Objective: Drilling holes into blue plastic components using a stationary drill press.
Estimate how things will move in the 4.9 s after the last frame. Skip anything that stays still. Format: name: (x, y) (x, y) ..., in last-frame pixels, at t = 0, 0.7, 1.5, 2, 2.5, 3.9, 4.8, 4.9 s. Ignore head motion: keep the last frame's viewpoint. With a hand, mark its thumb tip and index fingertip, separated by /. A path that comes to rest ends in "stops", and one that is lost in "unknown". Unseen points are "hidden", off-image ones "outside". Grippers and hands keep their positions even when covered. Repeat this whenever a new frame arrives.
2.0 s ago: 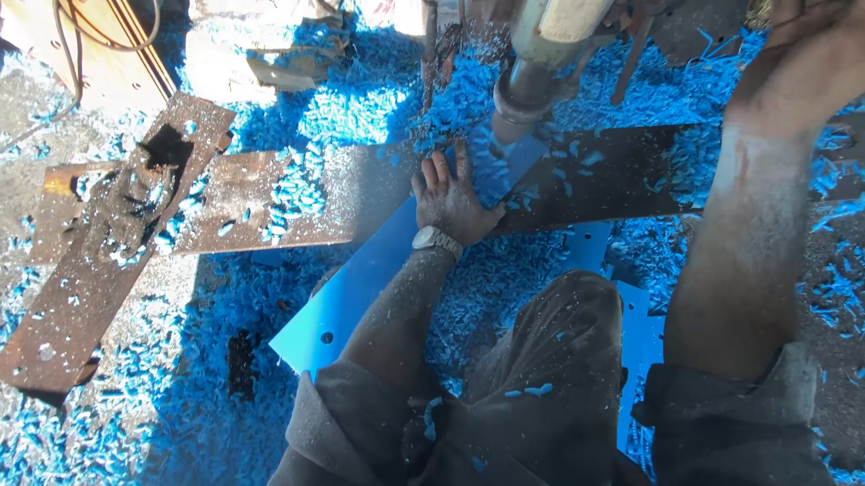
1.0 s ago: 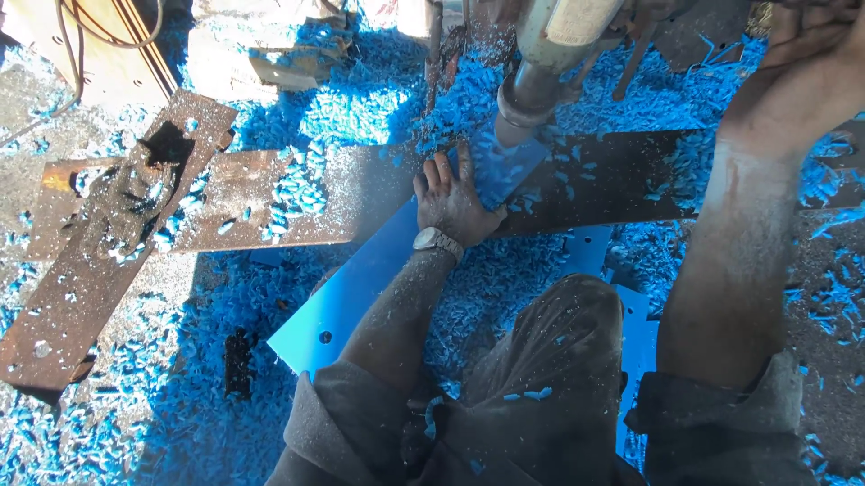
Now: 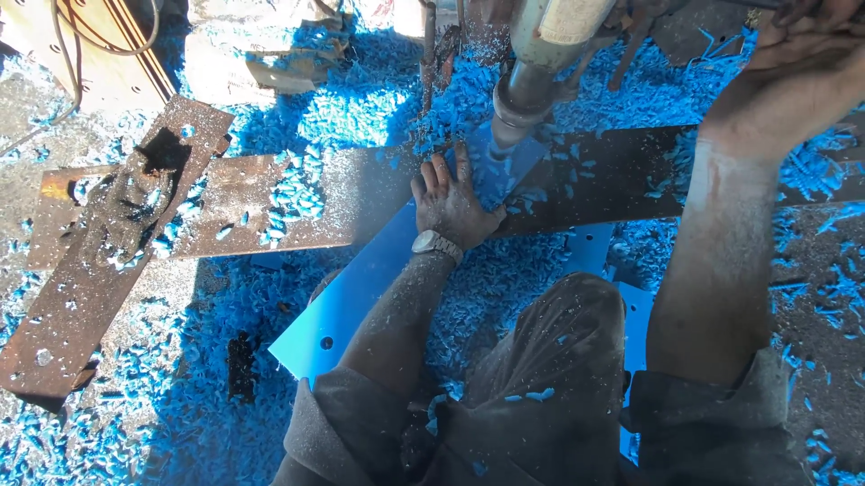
drill press feed handle: (629, 53) (625, 50) (620, 43) (625, 54) (617, 43) (616, 48) outside outside
right hand: outside/(806, 53) outside/(802, 45) outside/(811, 39) (850, 13)/(808, 47) (854, 13)/(790, 55) outside (703, 19)/(705, 23) (695, 22)/(697, 13)

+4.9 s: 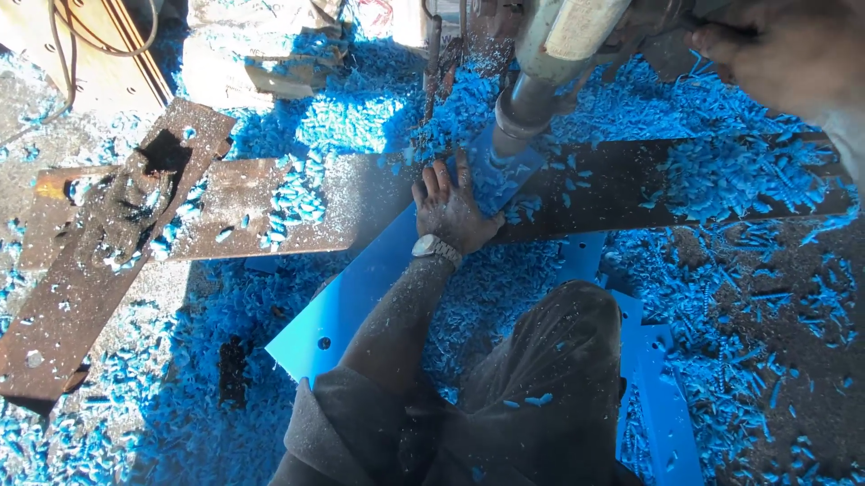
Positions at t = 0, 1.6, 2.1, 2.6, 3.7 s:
long blue plastic plate: (401, 250) (398, 291) (335, 220) (214, 243) (423, 282)
drill press feed handle: (710, 27) (651, 104) stops
left hand: (503, 217)/(458, 146) (502, 263)/(458, 179) (370, 252)/(294, 147) (51, 167)/outside (259, 365)/(247, 364)
right hand: (698, 45)/(700, 36) (831, 272)/(823, 275) (461, 374)/(459, 362) (363, 404)/(346, 392) (508, 271)/(484, 258)

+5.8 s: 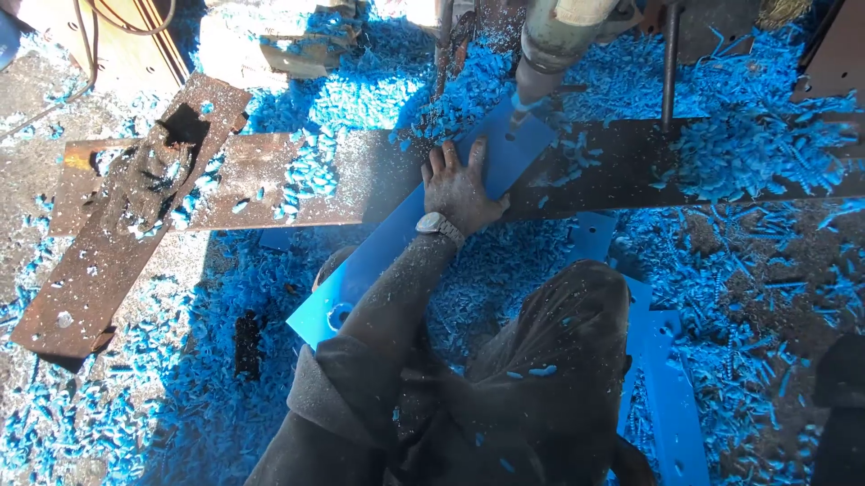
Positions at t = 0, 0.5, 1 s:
drill press feed handle: (670, 68) (734, 65) (658, 78)

